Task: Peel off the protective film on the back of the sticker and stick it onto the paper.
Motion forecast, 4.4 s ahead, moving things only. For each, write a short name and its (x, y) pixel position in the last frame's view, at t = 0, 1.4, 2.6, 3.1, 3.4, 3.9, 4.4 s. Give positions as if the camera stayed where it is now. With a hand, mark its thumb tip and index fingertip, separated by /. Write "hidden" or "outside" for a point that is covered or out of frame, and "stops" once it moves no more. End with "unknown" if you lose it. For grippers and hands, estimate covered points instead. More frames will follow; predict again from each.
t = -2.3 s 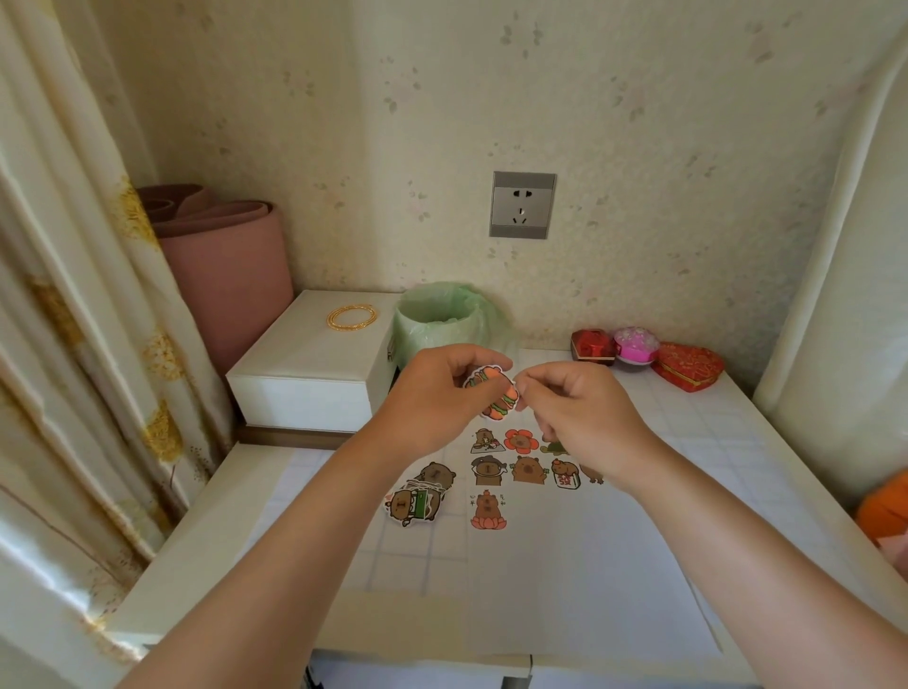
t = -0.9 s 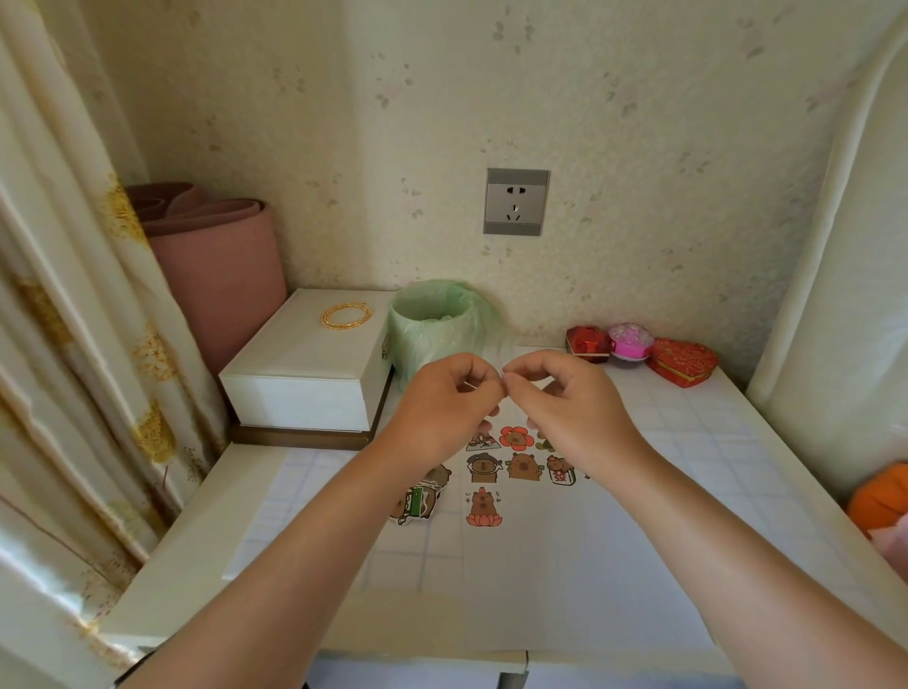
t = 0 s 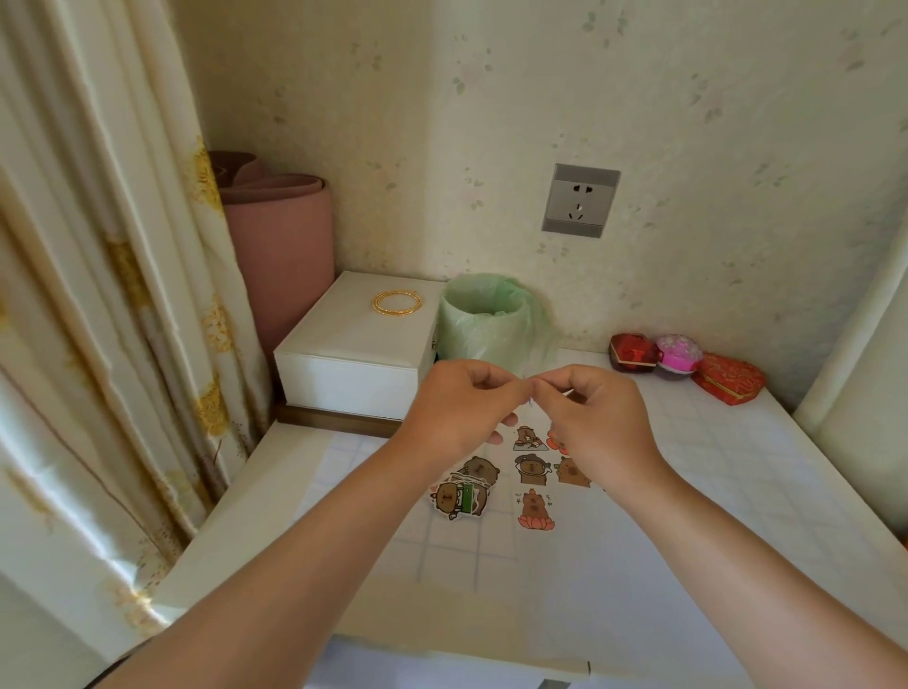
hamburger sticker: (522, 393) (458, 344) (570, 412) (577, 445) (589, 461) (594, 455) (588, 506)
left hand: (523, 384)/(526, 392) (436, 358)/(449, 370) (539, 403)/(548, 422) (563, 439)/(559, 447) (579, 457)/(574, 461) (572, 446)/(578, 459) (555, 513)/(548, 473)
right hand: (533, 381)/(524, 388) (487, 350)/(479, 333) (585, 416)/(591, 413) (599, 442)/(602, 427) (602, 449)/(598, 451) (614, 446)/(608, 453) (594, 487)/(598, 499)

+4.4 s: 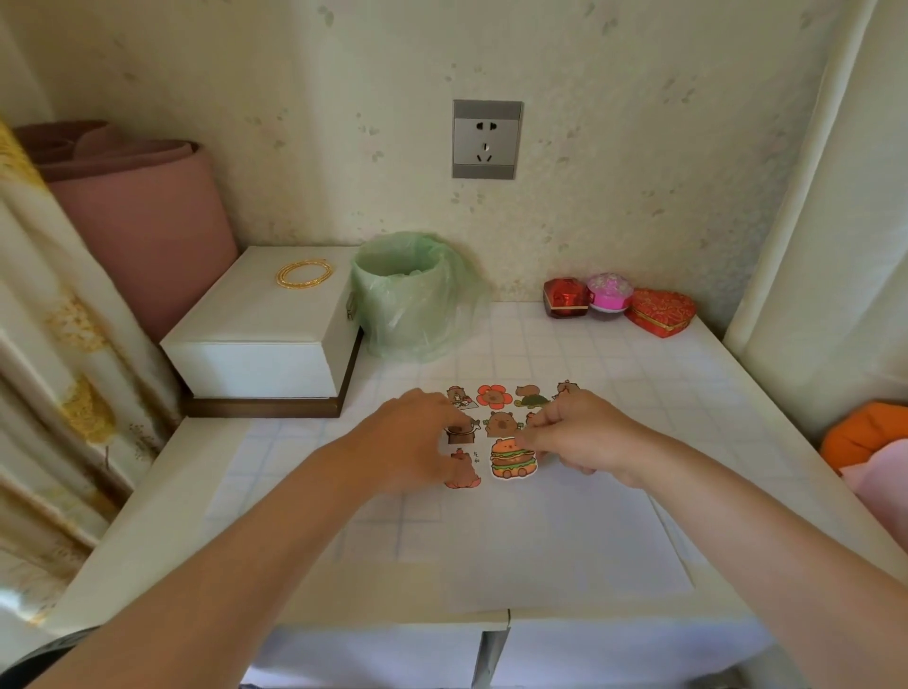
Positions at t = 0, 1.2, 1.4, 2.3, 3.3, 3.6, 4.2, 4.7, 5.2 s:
left hand: (478, 469)/(474, 430) (475, 486)/(482, 420) (468, 479)/(498, 453) (526, 512)/(522, 452) (499, 484)/(493, 483) (503, 486)/(496, 438) (502, 496)/(502, 482) (419, 432)/(431, 414) (375, 469)/(370, 449)
right hand: (517, 438)/(522, 449) (506, 442)/(509, 448) (508, 438)/(515, 438) (553, 472)/(525, 455) (534, 491)/(517, 447) (533, 486)/(518, 448) (553, 495)/(529, 495) (481, 457)/(468, 449) (378, 476)/(383, 452)

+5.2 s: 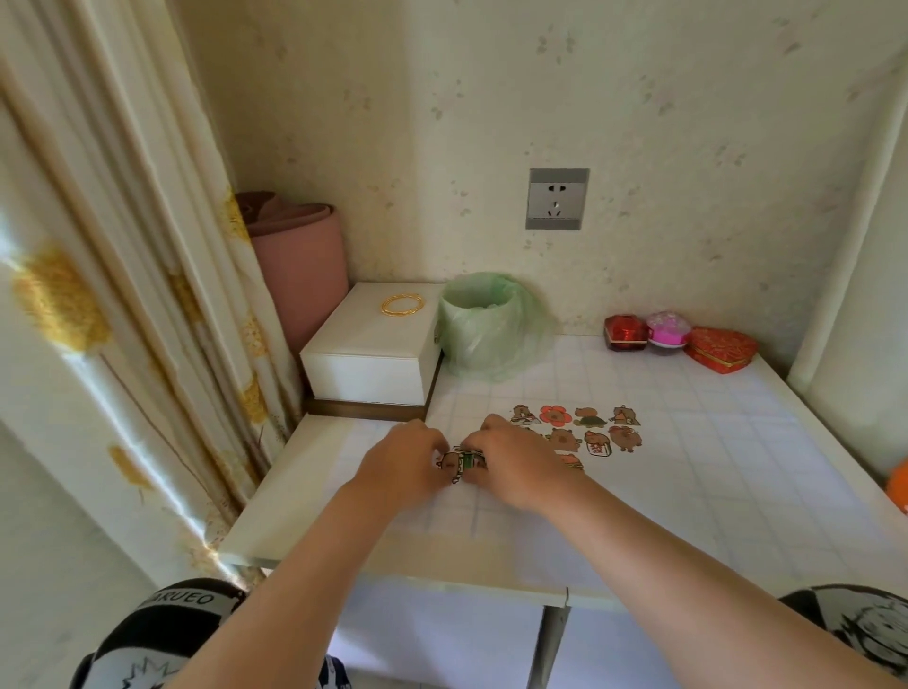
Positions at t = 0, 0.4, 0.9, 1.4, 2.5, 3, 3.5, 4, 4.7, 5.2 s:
capybara sticker with green base: (460, 460) (452, 450) (464, 435) (510, 404) (544, 377) (532, 368) stops
left hand: (455, 464)/(450, 449) (446, 450)/(435, 445) (461, 420)/(457, 430) (517, 387)/(513, 388) (548, 361)/(546, 365) (542, 362)/(544, 363) (541, 357)/(546, 358) (536, 359)/(542, 359) (540, 363)/(547, 363) (535, 359)/(542, 358)
right hand: (458, 469)/(461, 452) (460, 457)/(457, 447) (476, 422)/(469, 419) (522, 394)/(521, 394) (559, 356)/(554, 359) (552, 366)/(545, 370) (556, 358)/(549, 368) (552, 359)/(545, 375) (553, 366)/(545, 376) (554, 354)/(550, 372)

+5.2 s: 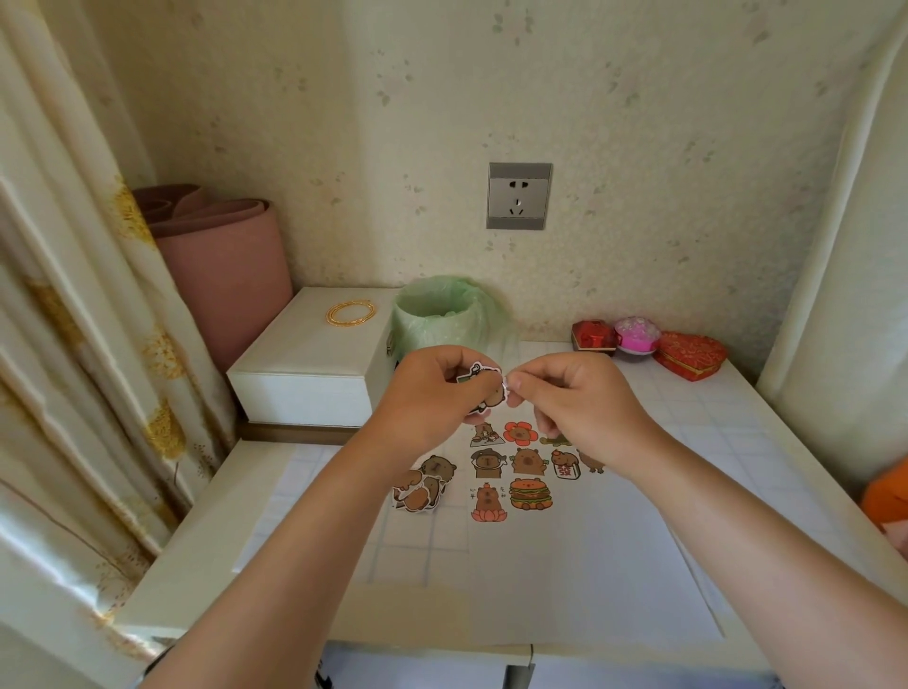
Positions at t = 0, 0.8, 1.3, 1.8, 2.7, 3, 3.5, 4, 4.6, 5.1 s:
capybara sticker with green base: (487, 386) (487, 387) (497, 385) (504, 385) (490, 380) (487, 377) (455, 378) (389, 371) (373, 357) (421, 363)
white sticker backing film: hidden hidden hidden hidden hidden hidden (463, 375) (427, 353) hidden hidden
left hand: (492, 379)/(499, 378) (497, 378)/(505, 377) (505, 370)/(498, 355) (508, 380)/(511, 389) (497, 382)/(493, 390) (489, 384)/(492, 390) (448, 380)/(454, 387) (364, 382)/(367, 400) (349, 373)/(360, 390) (407, 379)/(417, 396)
right hand: (513, 374)/(509, 395) (515, 378)/(510, 397) (522, 370)/(516, 400) (522, 374)/(509, 384) (504, 372)/(498, 382) (503, 369)/(494, 383) (465, 373)/(466, 385) (447, 348)/(440, 358) (454, 300)/(450, 309) (443, 384)/(431, 364)

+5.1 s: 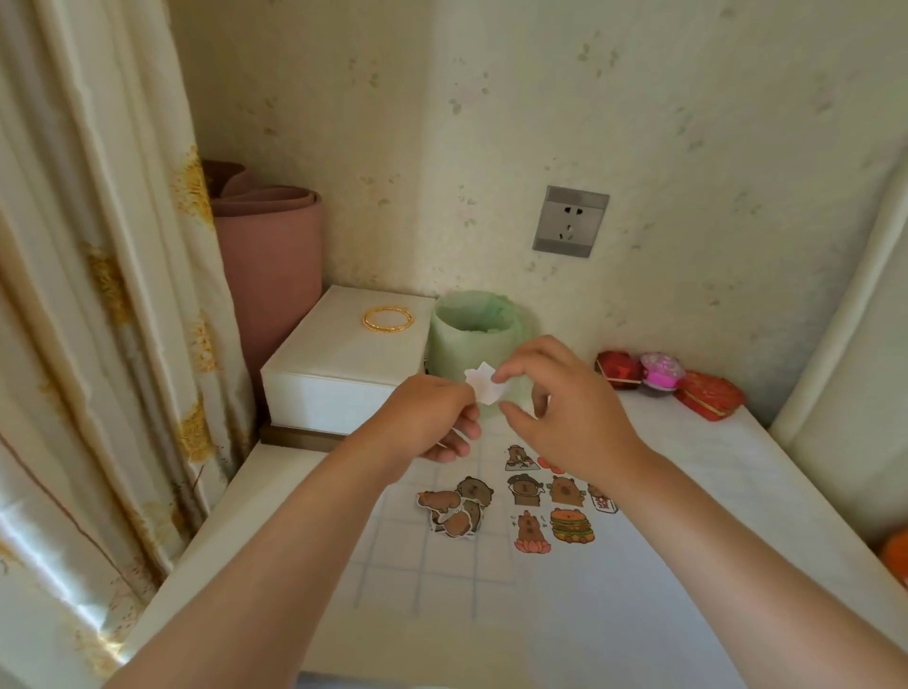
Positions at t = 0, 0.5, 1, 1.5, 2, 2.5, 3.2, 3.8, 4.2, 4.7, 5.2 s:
capybara sticker with green base: (484, 382) (533, 433) (570, 436) (588, 478) (625, 496) (619, 537) (619, 537) (621, 539) (626, 541) (626, 541) (639, 545)
left hand: (466, 397)/(478, 416) (519, 437)/(519, 448) (540, 401)/(543, 405) (574, 442)/(575, 461) (596, 457)/(594, 441) (599, 559)/(583, 497) (597, 559)/(585, 491) (589, 553)/(612, 538) (603, 563)/(607, 534) (630, 573)/(605, 518) (640, 605)/(634, 528)
right hand: (504, 405)/(496, 384) (543, 433)/(542, 437) (580, 430)/(581, 432) (593, 464)/(595, 460) (631, 485)/(632, 485) (614, 523)/(618, 529) (617, 530)/(624, 538) (619, 524)/(625, 527) (627, 517)/(631, 504) (660, 572)/(645, 561) (662, 571)/(650, 554)

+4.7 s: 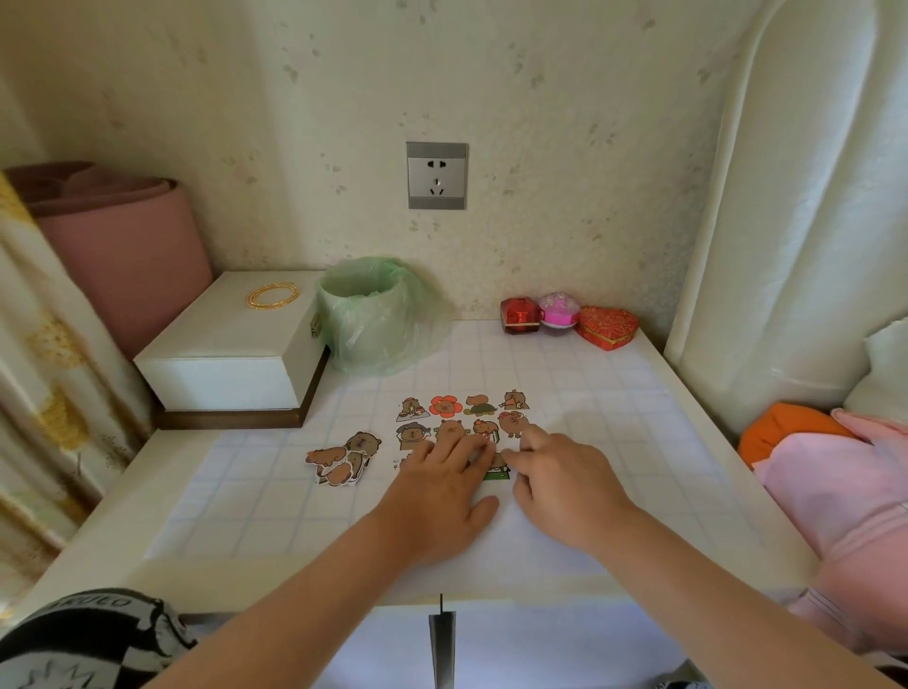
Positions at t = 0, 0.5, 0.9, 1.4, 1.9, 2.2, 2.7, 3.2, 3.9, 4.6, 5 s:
capybara sticker with green base: (497, 467) (504, 470) (496, 473) (492, 472) (491, 470) (485, 468) (475, 465) stops
brown capybara sticker: (326, 456) (326, 456) (326, 456) (326, 456) (326, 456) (326, 456) (326, 456) (326, 456) (324, 459) (325, 409) (359, 378)
left hand: (491, 493)/(485, 451) (495, 518)/(499, 454) (497, 519)/(495, 452) (480, 485)/(481, 456) (479, 489)/(470, 468) (473, 505)/(490, 477) (434, 469)/(453, 448) (327, 443)/(325, 416) (322, 458)/(328, 446) (318, 408)/(319, 415) (357, 362)/(366, 371)
right hand: (528, 490)/(518, 483) (528, 488)/(522, 476) (514, 509)/(498, 453) (509, 489)/(494, 472) (515, 481)/(509, 482) (513, 491)/(499, 495) (468, 459)/(467, 469) (341, 441)/(340, 443) (310, 464)/(331, 475) (317, 409)/(331, 422) (362, 380)/(364, 390)

